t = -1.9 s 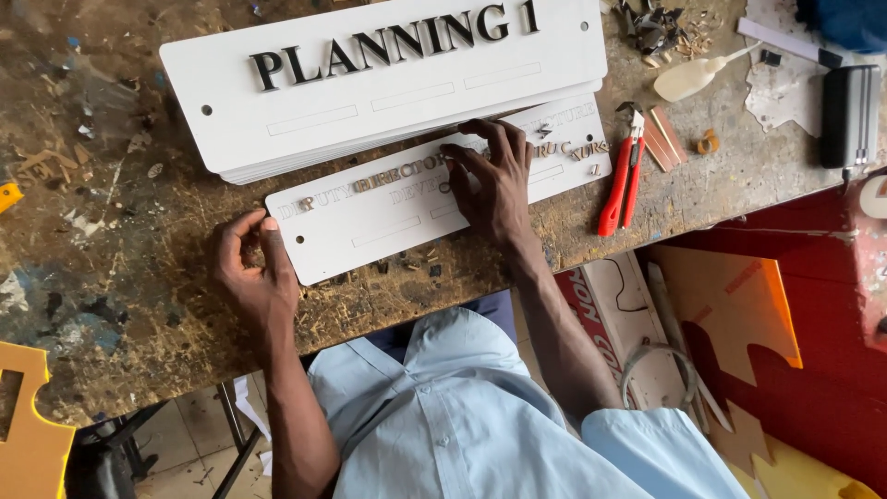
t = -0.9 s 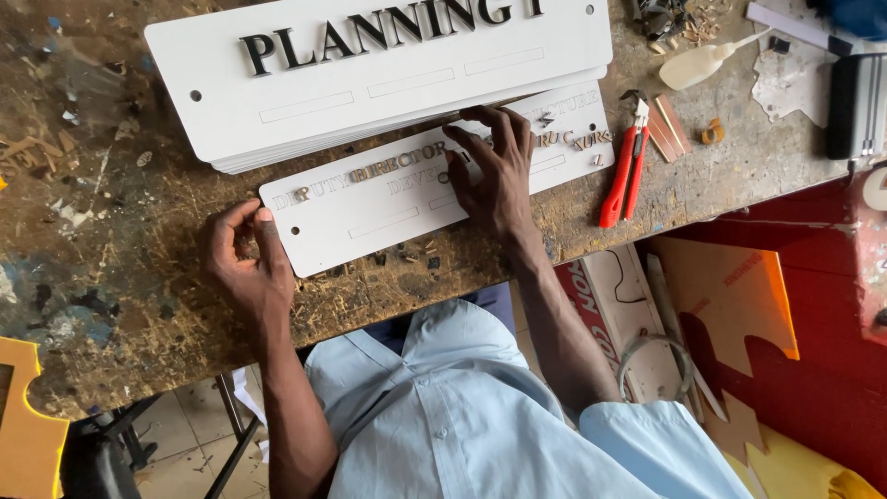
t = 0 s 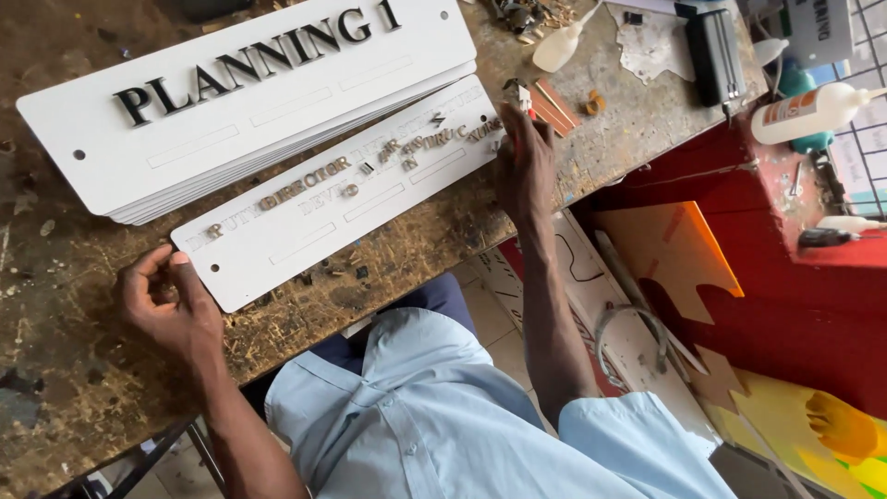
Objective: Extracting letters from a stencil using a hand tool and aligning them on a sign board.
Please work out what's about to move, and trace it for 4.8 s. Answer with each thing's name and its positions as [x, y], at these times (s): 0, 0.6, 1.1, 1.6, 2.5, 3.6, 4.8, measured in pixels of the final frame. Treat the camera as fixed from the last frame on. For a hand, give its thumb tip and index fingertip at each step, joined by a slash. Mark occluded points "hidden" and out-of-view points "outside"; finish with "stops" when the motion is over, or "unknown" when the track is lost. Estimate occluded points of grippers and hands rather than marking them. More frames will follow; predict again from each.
narrow white sign board with letter outlines: [340, 194] [321, 206] [302, 215] stops
small cut-out letter I: [366, 169] [366, 169] [366, 169] [366, 169] [347, 190] [332, 175] [330, 174]
left hand: [177, 258]/[172, 251] [164, 285]/[114, 272] [131, 283]/[104, 273] [126, 286]/[111, 277] [118, 283]/[108, 270] stops
right hand: [509, 143]/[503, 106] [488, 146]/[481, 121] [447, 145]/[447, 130] [334, 199]/[318, 185] [330, 198]/[322, 189] [326, 184]/[315, 175] [322, 184]/[313, 171]

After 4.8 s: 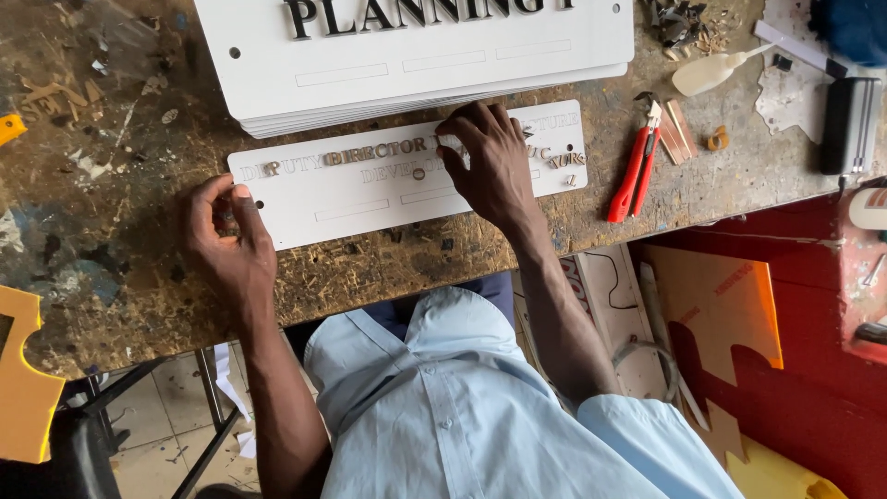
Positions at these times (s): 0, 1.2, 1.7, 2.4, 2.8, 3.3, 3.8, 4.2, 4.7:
right hand: [442, 151]/[439, 137] [439, 149]/[434, 135] [437, 147]/[434, 135] [436, 147]/[433, 133] [438, 148]/[434, 135] [439, 148]/[433, 135] [479, 130]/[461, 115] [466, 161]/[469, 143] [468, 162]/[468, 144]

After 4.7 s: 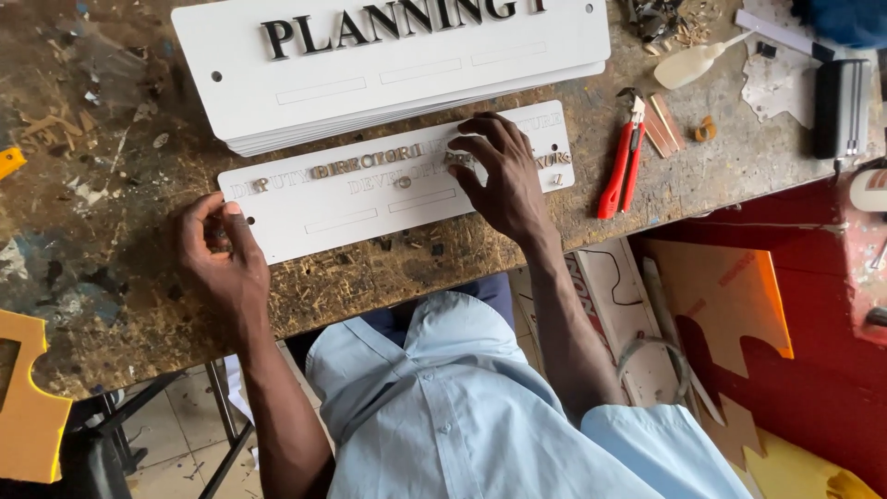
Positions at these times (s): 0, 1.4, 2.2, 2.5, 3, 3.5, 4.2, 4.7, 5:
small cut-out letter N: hidden [459, 178] [430, 150] stops
right hand: [451, 167]/[450, 150] [465, 184]/[464, 172] [439, 153]/[438, 144] [438, 152]/[436, 143] [437, 153]/[436, 143] [435, 154]/[435, 143] [449, 147]/[436, 124] [470, 168]/[472, 151] [446, 186]/[448, 170]

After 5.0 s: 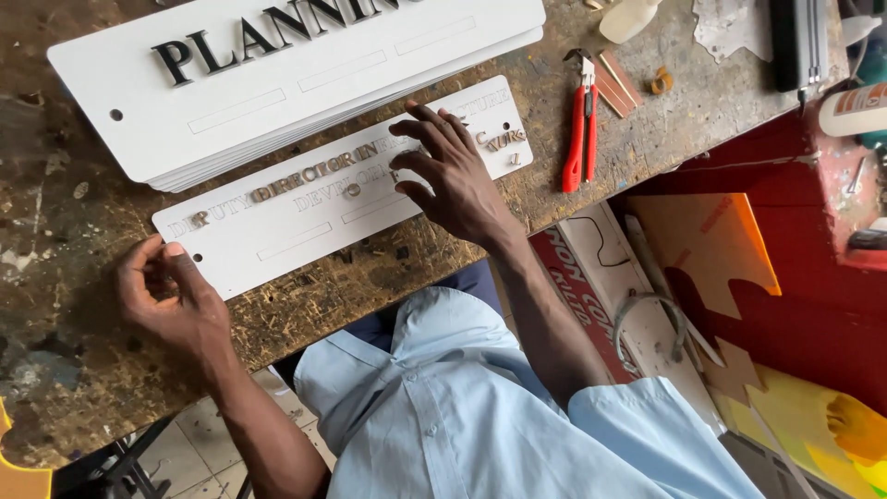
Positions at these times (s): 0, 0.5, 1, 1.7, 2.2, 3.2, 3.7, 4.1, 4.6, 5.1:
small cut-out letter F: [395, 176] [395, 176] [388, 174] [385, 178] [388, 175] [388, 174] [388, 148] stops
right hand: [393, 186]/[391, 169] [387, 189]/[391, 164] [385, 185]/[389, 168] [388, 182]/[382, 175] [389, 182]/[388, 171] [386, 183]/[384, 172] [390, 150]/[384, 137] stops

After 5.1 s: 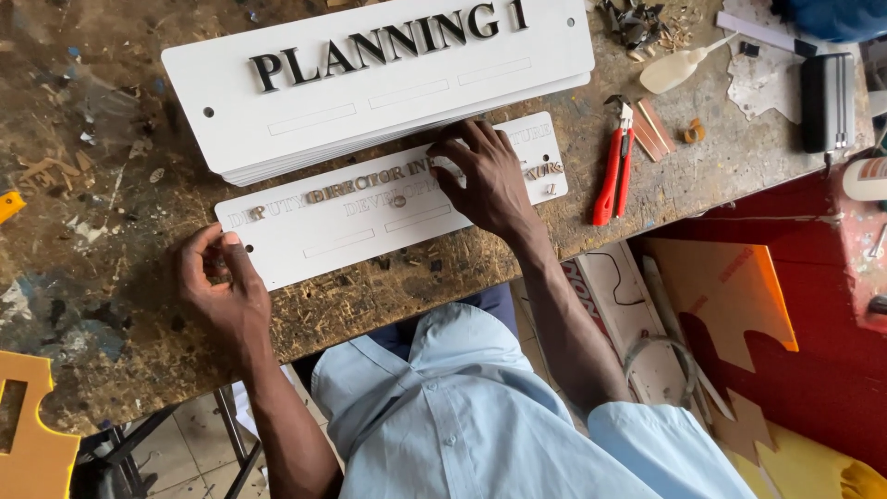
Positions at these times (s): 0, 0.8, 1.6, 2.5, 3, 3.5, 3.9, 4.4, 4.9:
small cut-out letter R: hidden hidden [457, 183] [459, 178] [445, 164] stops
right hand: [432, 169]/[431, 157] [436, 175]/[429, 150] [433, 207]/[435, 151] [460, 184]/[457, 176] [450, 167]/[447, 155] stops

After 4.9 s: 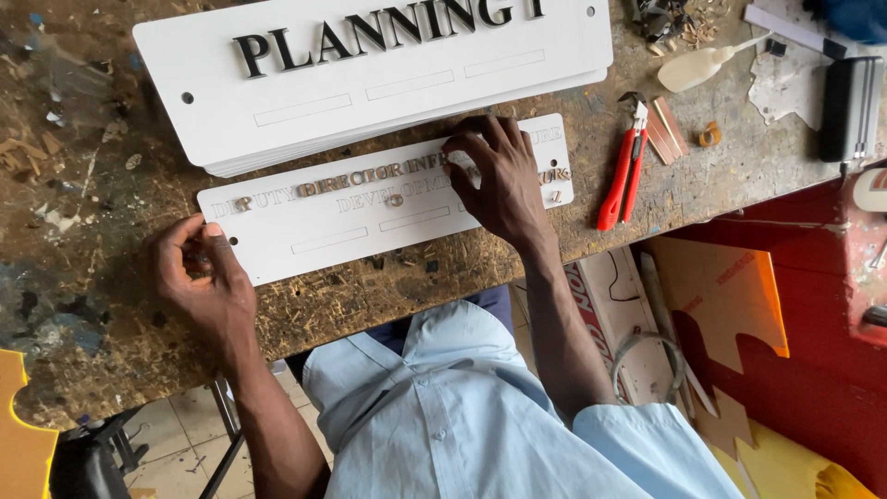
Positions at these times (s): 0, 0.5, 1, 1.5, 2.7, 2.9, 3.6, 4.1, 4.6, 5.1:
small cut-out letter A: hidden hidden [475, 173] [462, 156] stops
small cut-out letter S: hidden hidden hidden hidden hidden hidden [484, 172] [486, 171] [473, 155] [473, 154]
right hand: [448, 165]/[446, 153] [455, 166]/[453, 141] [469, 181]/[472, 158] [464, 162]/[461, 148] [459, 162]/[452, 146] [459, 162]/[452, 146] [496, 167]/[489, 143] [480, 177]/[485, 161] [471, 162]/[471, 143] [476, 162]/[472, 146]

